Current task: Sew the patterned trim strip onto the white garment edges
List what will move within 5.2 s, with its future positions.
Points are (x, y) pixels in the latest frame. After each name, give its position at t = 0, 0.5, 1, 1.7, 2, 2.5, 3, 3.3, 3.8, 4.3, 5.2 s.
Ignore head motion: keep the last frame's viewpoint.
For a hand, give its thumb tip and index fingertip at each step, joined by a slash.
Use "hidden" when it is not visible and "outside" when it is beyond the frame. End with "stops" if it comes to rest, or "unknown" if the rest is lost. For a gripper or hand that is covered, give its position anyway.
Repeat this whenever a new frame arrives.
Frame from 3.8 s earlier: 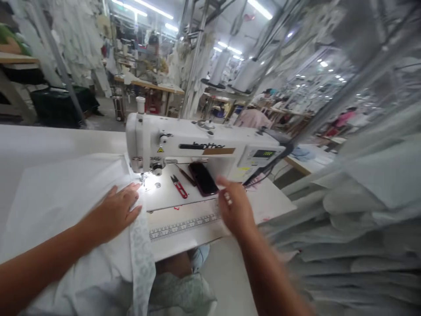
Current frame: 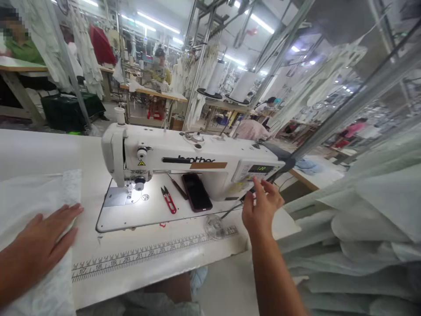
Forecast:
white garment with patterned trim: (36, 233) (22, 249) outside outside outside outside outside outside outside outside outside
red thread snips: (169, 200) (169, 200) (169, 200) (123, 221) (104, 225) (97, 227) (159, 204) (170, 212) stops
left hand: (72, 230)/(80, 207) (82, 224)/(73, 203) (39, 253)/(68, 223) (77, 235)/(75, 240) (77, 235)/(74, 243) (77, 235)/(75, 242) (32, 255)/(52, 243) (3, 305)/(42, 283) outside outside outside
right hand: (249, 192)/(252, 178) (240, 195)/(242, 174) (154, 215)/(149, 209) (129, 223)/(128, 212) (112, 230)/(112, 215) (107, 231)/(104, 219) (160, 208)/(164, 199) (92, 249)/(87, 227) outside outside outside

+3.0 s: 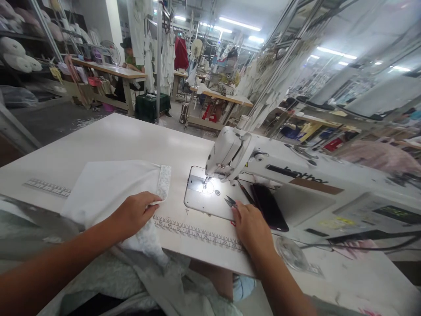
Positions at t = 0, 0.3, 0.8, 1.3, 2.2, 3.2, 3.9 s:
white garment with patterned trim: (118, 202) (127, 227) (143, 282) outside outside outside outside
red thread snips: (232, 205) (246, 217) stops
left hand: (158, 204)/(163, 202) (164, 228)/(170, 226) (125, 259)/(127, 263) (156, 267)/(158, 270) (175, 291)/(167, 295) (155, 305)/(152, 309) outside
right hand: (234, 209)/(235, 201) (197, 219)/(193, 201) (180, 262)/(181, 274) (184, 275)/(177, 274) (182, 291)/(178, 304) outside (192, 315)/outside

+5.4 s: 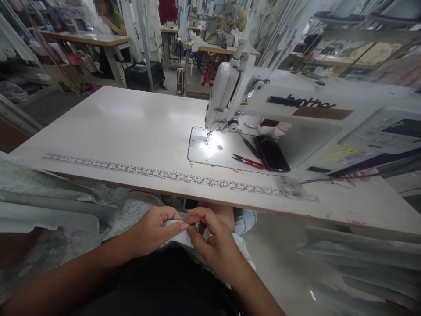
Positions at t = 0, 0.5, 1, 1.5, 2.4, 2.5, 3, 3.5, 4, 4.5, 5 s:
white garment with patterned trim: (181, 236) (182, 236) (182, 236) (185, 235) (187, 234) (186, 234) (190, 232) (186, 234) (188, 233) (186, 233) (184, 234)
left hand: (187, 223)/(178, 231) (187, 224)/(183, 232) (187, 225)/(183, 233) (187, 223)/(185, 233) (188, 221)/(189, 230) (189, 222)/(190, 230) (181, 215)/(181, 224) (184, 219)/(185, 227) (185, 220)/(182, 228) (185, 222)/(183, 228) (181, 225)/(183, 226)
right hand: (191, 228)/(188, 213) (194, 229)/(193, 218) (195, 228)/(196, 225) (197, 225)/(198, 220) (202, 227)/(197, 226) (198, 228)/(193, 227) (221, 221)/(217, 224) (198, 226)/(199, 208) (204, 225)/(197, 229) (198, 225)/(195, 228) (191, 234)/(186, 230)

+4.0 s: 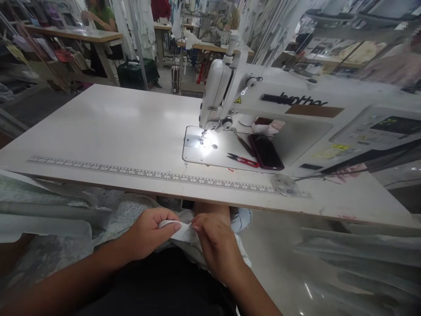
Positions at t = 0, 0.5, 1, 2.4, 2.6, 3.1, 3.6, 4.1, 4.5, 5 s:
left hand: (180, 222)/(177, 230) (180, 224)/(178, 229) (175, 227)/(177, 228) (175, 233)/(178, 240) (176, 229)/(179, 235) (176, 226)/(178, 235) (175, 226)/(177, 237) (178, 223)/(179, 226) (177, 218)/(173, 232) (179, 229)/(181, 228)
right hand: (199, 226)/(191, 231) (192, 227)/(190, 230) (186, 236)/(181, 232) (187, 236)/(186, 232) (191, 232)/(186, 228) (190, 231)/(190, 228) (187, 232)/(188, 228) (192, 225)/(189, 233) stops

